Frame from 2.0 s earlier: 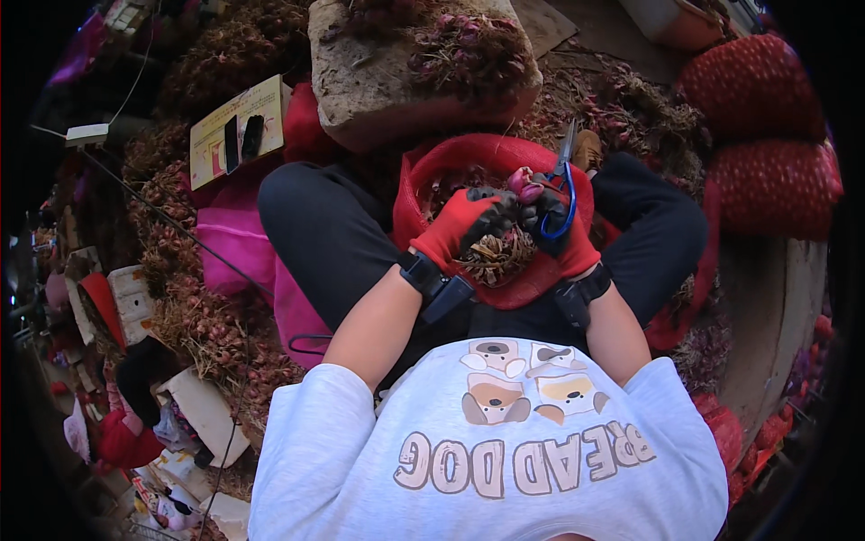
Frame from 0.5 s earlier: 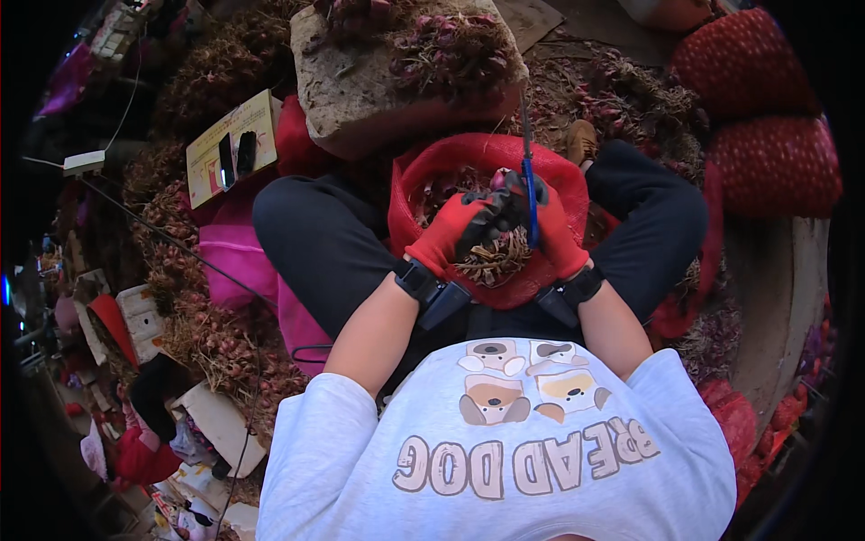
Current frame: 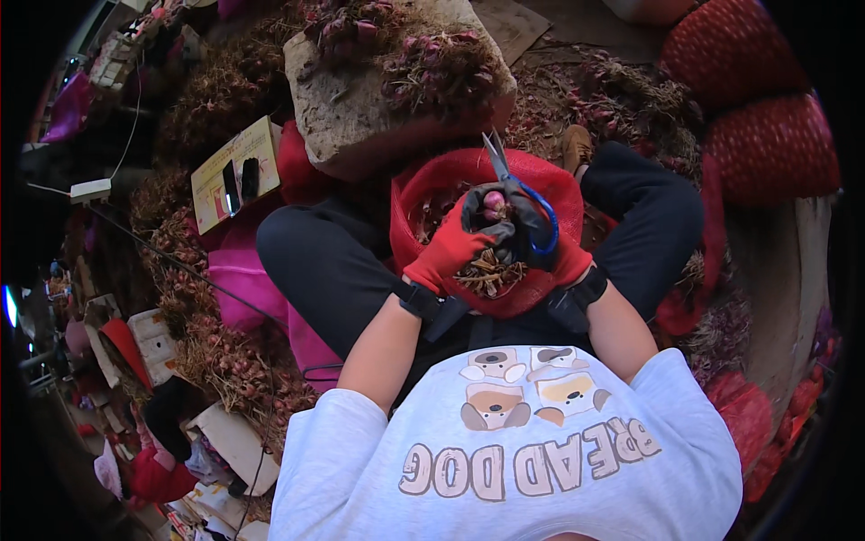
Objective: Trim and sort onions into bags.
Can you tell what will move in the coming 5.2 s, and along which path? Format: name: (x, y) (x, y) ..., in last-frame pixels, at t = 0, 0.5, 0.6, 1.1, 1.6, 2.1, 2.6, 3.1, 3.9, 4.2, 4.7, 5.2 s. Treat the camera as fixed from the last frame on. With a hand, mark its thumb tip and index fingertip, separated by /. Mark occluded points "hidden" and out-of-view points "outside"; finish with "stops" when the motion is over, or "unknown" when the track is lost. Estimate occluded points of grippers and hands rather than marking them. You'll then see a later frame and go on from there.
blue-handled scissors: (511, 183) (565, 213) (566, 216) (553, 222) (538, 171) (520, 180) (525, 165) (511, 165) (530, 171) (526, 168) (508, 165) (270, 251)
small purple onion cluster: (493, 204) (473, 191) (474, 194) (479, 199) (486, 197) (477, 197) (449, 194) (295, 329) hidden hidden hidden hidden
pink mesh bag with trimmed onions: (311, 346) (311, 346) (311, 346) (311, 346) (311, 346) (311, 346) (311, 346) (311, 346) (340, 316) (289, 285) (304, 280) (297, 349)
left hand: (500, 233)/(494, 188) (465, 199)/(477, 183) (465, 204)/(479, 187) (475, 211)/(484, 192) (471, 225)/(484, 202) (477, 221)/(475, 184) (434, 201)/(445, 167) (294, 341)/(289, 318) (294, 265)/(286, 265) (236, 253)/(234, 260) (285, 312)/(282, 310) (306, 405)/(304, 386)
right hand: (518, 200)/(499, 191) (578, 235)/(584, 212) (580, 237)/(588, 213) (571, 240)/(578, 222) (539, 204)/(521, 197) (504, 208)/(496, 192) (515, 193)/(505, 181) (506, 191)/(495, 174) (526, 196)/(519, 184) (523, 192)/(516, 181) (498, 182)/(489, 167) (291, 261)/(284, 239)

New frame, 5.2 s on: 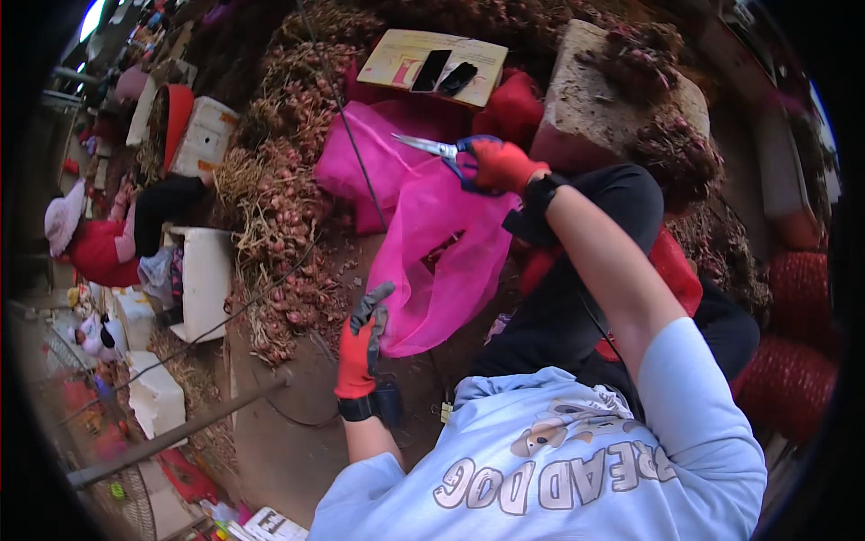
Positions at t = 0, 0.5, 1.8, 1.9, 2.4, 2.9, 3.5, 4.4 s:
blue-handled scissors: (449, 150) (478, 124) (521, 95) (520, 91) (495, 106) (546, 86) (537, 91) (545, 102)
pink mesh bag with trimmed onions: (439, 254) (409, 246) (388, 227) (404, 218) (413, 221) (409, 231) (426, 264) (433, 251)
left hand: (379, 311)/(387, 291) (335, 289)/(338, 262) (257, 287)/(262, 272) (277, 287)/(281, 275) (327, 299)/(306, 289) (348, 319)/(335, 294) (361, 338)/(369, 321) (353, 342)/(346, 318)
right hand: (462, 175)/(469, 154) (470, 165)/(474, 132) (511, 132)/(504, 113) (515, 128)/(511, 112) (492, 140)/(488, 116) (524, 102)/(516, 94) (534, 123)/(522, 116) (531, 123)/(529, 117)

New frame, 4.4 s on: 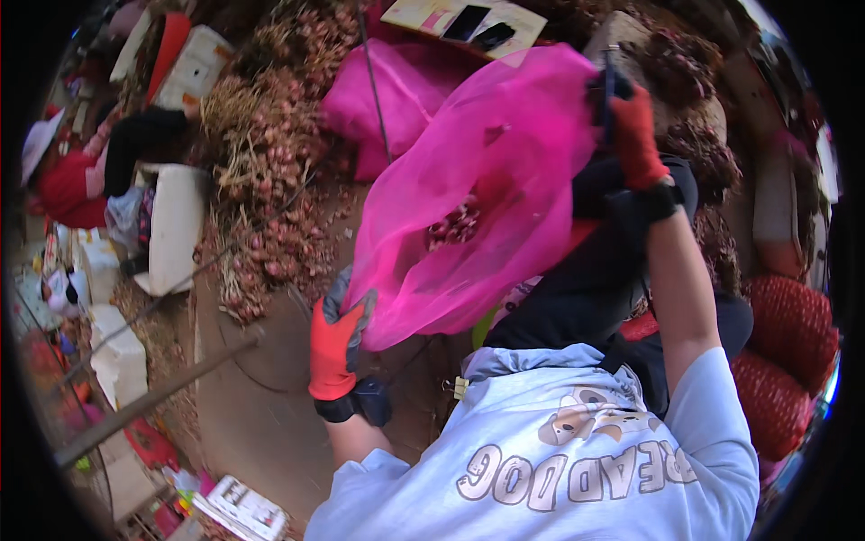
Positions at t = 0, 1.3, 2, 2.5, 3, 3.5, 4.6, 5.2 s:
blue-handled scissors: (608, 76) (767, 243) (714, 226) (747, 250) (730, 220) (730, 215) (745, 205) (710, 175)
pink mesh bag with trimmed onions: (469, 200) (464, 209) (433, 171) (469, 206) stops
left hand: (361, 298)/(352, 268) (362, 186)/(365, 176) (313, 120)/(315, 111) (394, 109)/(386, 88) (655, 117)/(666, 104) (676, 121)/(678, 108) (666, 107)/(671, 99) (668, 140)/(680, 150)
right hand: (591, 91)/(588, 86) (756, 247)/(757, 229) (707, 238)/(709, 228) (740, 258)/(743, 249) (726, 230)/(728, 228) (726, 218)/(724, 222) (741, 211)/(731, 208) (706, 184)/(702, 193)

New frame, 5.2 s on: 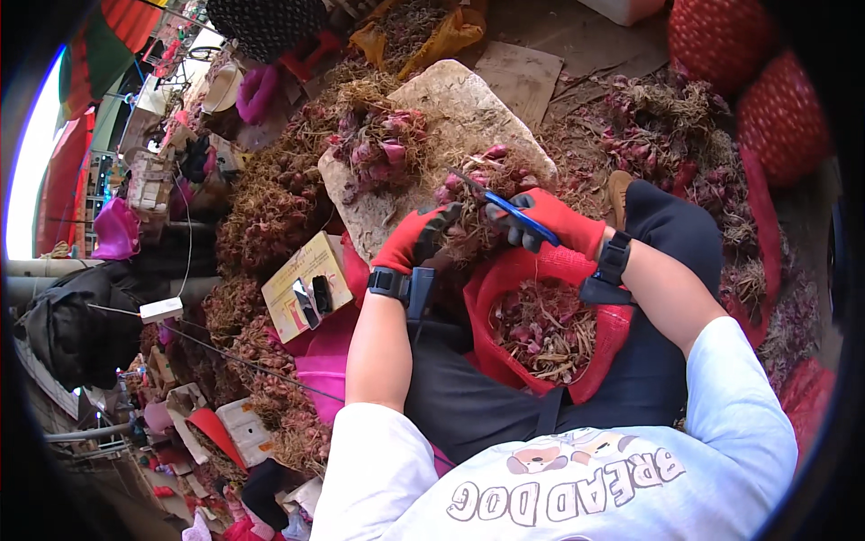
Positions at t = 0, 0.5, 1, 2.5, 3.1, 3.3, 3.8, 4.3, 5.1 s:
blue-handled scissors: (489, 197) (483, 212) (486, 232) (559, 335) (535, 288) (557, 272) (567, 307) (566, 325) (548, 278)
large bundle of untrimmed onions: (487, 197) (479, 190) (483, 192) (470, 180) stops
small onion cluster with dry roots: hidden hidden hidden (500, 326) (525, 313) (522, 320) (491, 307) (506, 310) (532, 313)
left hand: (442, 223)/(458, 207) (430, 224)/(424, 187) (429, 197)/(435, 208) (489, 324)/(494, 324) (510, 323)/(518, 313) (527, 348)/(528, 333) (494, 321)/(484, 298) (505, 320)/(498, 300) (513, 319)/(529, 298)
right hand: (497, 212)/(506, 222) (484, 221)/(481, 247) (483, 239)/(485, 275) (563, 357)/(548, 353) (536, 334)/(531, 317) (551, 314)/(543, 303) (572, 321)/(563, 322) (573, 345)/(561, 341) (549, 312)/(538, 301)

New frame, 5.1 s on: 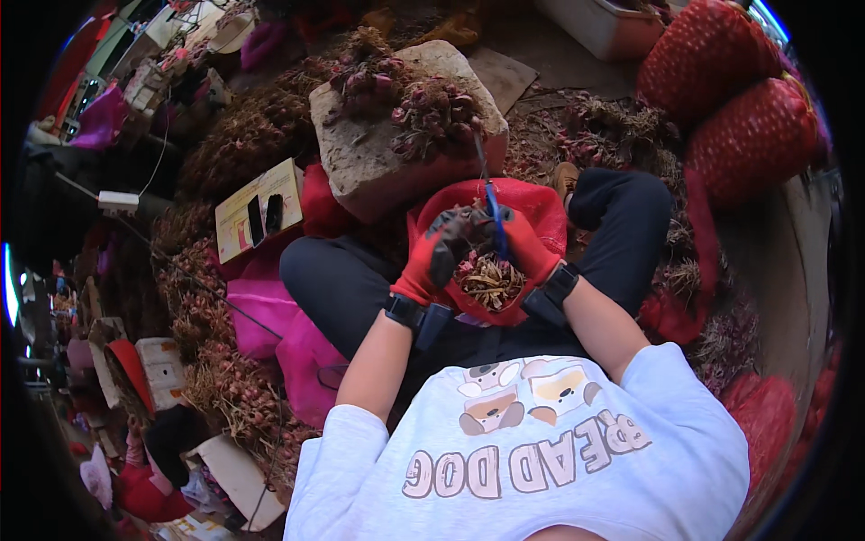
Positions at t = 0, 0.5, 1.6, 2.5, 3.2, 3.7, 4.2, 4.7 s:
blue-handled scissors: (489, 192) (479, 218) (468, 211) (527, 171) (547, 142) (548, 139) (492, 245) (487, 255)
red mesh bag with trimmings: (488, 253) (488, 253) (488, 253) (477, 253) (452, 225) (466, 243) stops
small onion cluster with dry roots: (472, 222) (473, 254) (450, 240) (421, 259) (348, 215) (374, 210) (426, 223) (431, 223)
left hand: (454, 218)/(470, 209) (469, 263)/(472, 239) (448, 241)/(460, 240) (410, 253)/(413, 258) (340, 212)/(347, 209) (366, 213)/(371, 210) (405, 224)/(415, 225) (416, 229)/(422, 223)
right hand: (487, 222)/(478, 216) (475, 250)/(465, 250) (468, 245)/(460, 241) (530, 190)/(538, 181) (536, 153)/(543, 143) (549, 165)/(557, 149) (499, 269)/(500, 265) (489, 280)/(495, 265)

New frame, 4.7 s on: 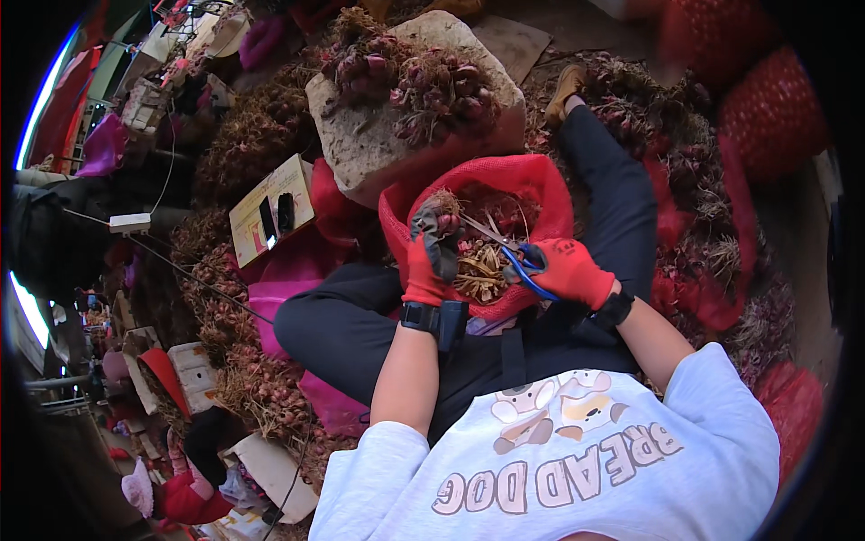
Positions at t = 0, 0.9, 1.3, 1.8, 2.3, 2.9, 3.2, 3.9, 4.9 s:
blue-handled scissors: (508, 246) (507, 255) (504, 250) (479, 172) (489, 192) (500, 235) (503, 234) (508, 238) (495, 173)
small onion cluster with dry roots: (445, 214) (455, 225) (449, 225) (463, 227) (457, 219) (438, 216) (445, 211) (454, 217) (469, 218)
left hand: (429, 222)/(435, 215) (434, 220)/(442, 227) (433, 225)/(440, 224) (453, 223)/(461, 208) (447, 219)/(455, 212) (419, 215)/(440, 215) (424, 218)/(442, 212) (440, 221)/(448, 218) (461, 229)/(454, 201)
right hand: (512, 276)/(518, 257) (514, 273)/(525, 267) (512, 268)/(523, 257) (476, 215)/(472, 208) (490, 217)/(498, 209) (521, 262)/(529, 238) (523, 261)/(531, 240) (517, 256)/(526, 245) (481, 216)/(475, 207)

